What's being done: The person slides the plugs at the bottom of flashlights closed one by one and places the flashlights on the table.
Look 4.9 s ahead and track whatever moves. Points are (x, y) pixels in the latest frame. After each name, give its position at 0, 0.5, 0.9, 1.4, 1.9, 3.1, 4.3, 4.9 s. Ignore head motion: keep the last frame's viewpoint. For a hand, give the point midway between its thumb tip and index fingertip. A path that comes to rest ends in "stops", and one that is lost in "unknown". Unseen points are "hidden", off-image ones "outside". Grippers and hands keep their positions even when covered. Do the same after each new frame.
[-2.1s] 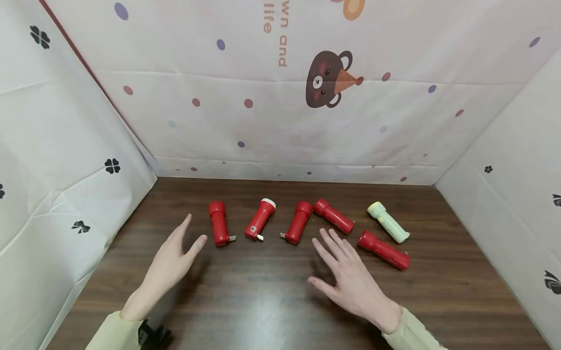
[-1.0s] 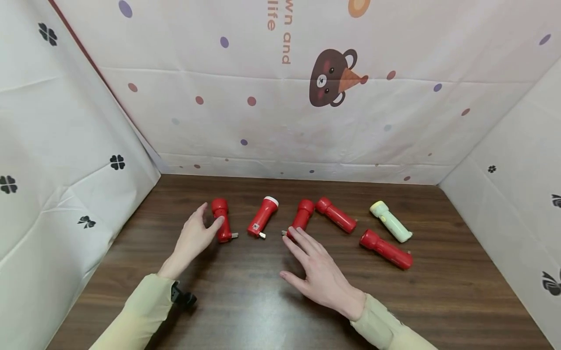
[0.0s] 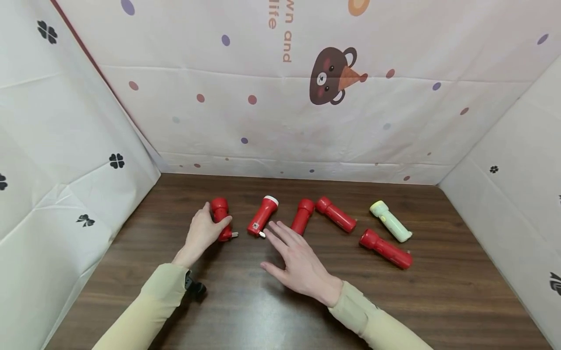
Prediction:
all-red flashlight: (222, 219) (220, 219) (219, 220) (221, 220) (222, 222) (238, 228) (244, 232) (245, 232)
left hand: (217, 211) (220, 215) (218, 215) (217, 213) (218, 216) (233, 220) (241, 226) (242, 227)
right hand: (264, 250) (257, 243) (251, 242) (243, 243) (239, 247) (245, 253) (253, 256) (253, 257)

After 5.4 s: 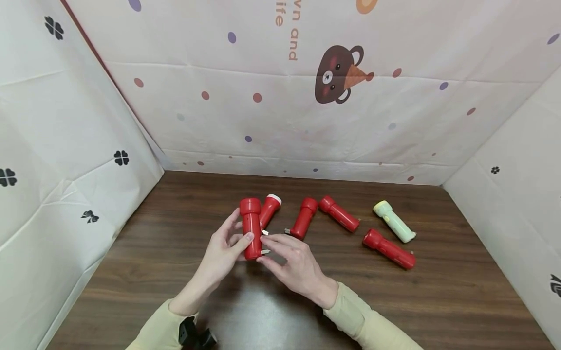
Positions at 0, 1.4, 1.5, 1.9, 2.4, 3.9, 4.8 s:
all-red flashlight: (252, 228) (251, 228) (252, 228) (252, 229) (252, 229) (238, 237) (228, 247)
left hand: (248, 224) (247, 223) (247, 224) (247, 224) (246, 225) (234, 233) (224, 243)
right hand: (259, 253) (257, 251) (257, 251) (256, 252) (256, 252) (241, 263) (233, 275)

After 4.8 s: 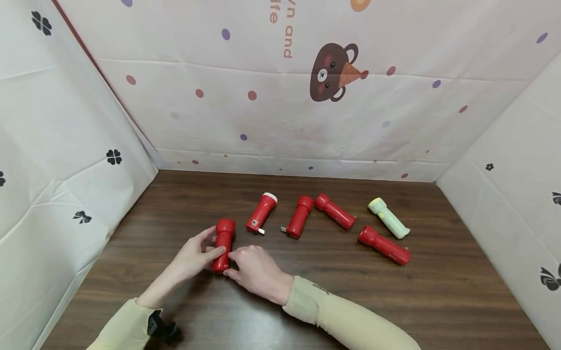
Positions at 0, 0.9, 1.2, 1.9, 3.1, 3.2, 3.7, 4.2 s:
left hand: (220, 242) (217, 244) (217, 244) (217, 245) (216, 244) (215, 242) (213, 231) (220, 226)

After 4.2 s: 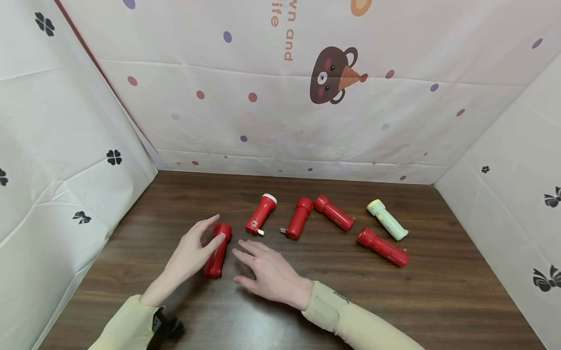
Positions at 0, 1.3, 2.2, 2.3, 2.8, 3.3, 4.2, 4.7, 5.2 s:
left hand: (220, 227) (246, 209) (259, 204) (260, 204) (262, 205) (263, 216) (260, 211) (260, 209) (259, 206)
right hand: (234, 268) (260, 243) (264, 233) (263, 233) (265, 229) (265, 228) (261, 226) stops

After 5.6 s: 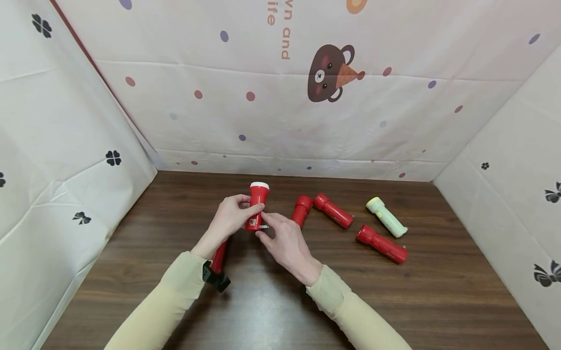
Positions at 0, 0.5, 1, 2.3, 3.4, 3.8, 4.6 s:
right hand: (257, 225) (259, 228) (264, 229) stops

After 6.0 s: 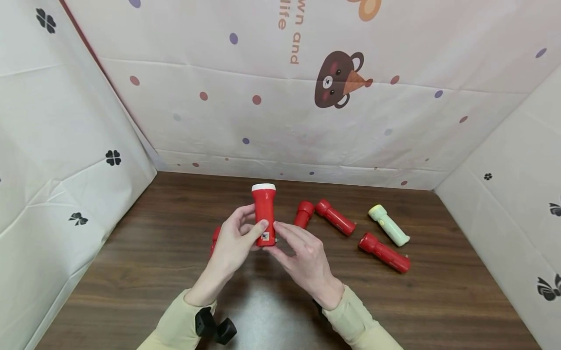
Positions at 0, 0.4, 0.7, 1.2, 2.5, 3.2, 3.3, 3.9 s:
red flashlight with white rim: (265, 215) (266, 215) (266, 216) (265, 216) (259, 224) (256, 236) (255, 237) (254, 247)
left hand: (264, 217) (265, 217) (265, 218) (265, 217) (258, 228) (255, 239) (254, 240) (253, 250)
right hand: (270, 240) (270, 240) (270, 240) (270, 240) (261, 249) (258, 261) (258, 262) (260, 273)

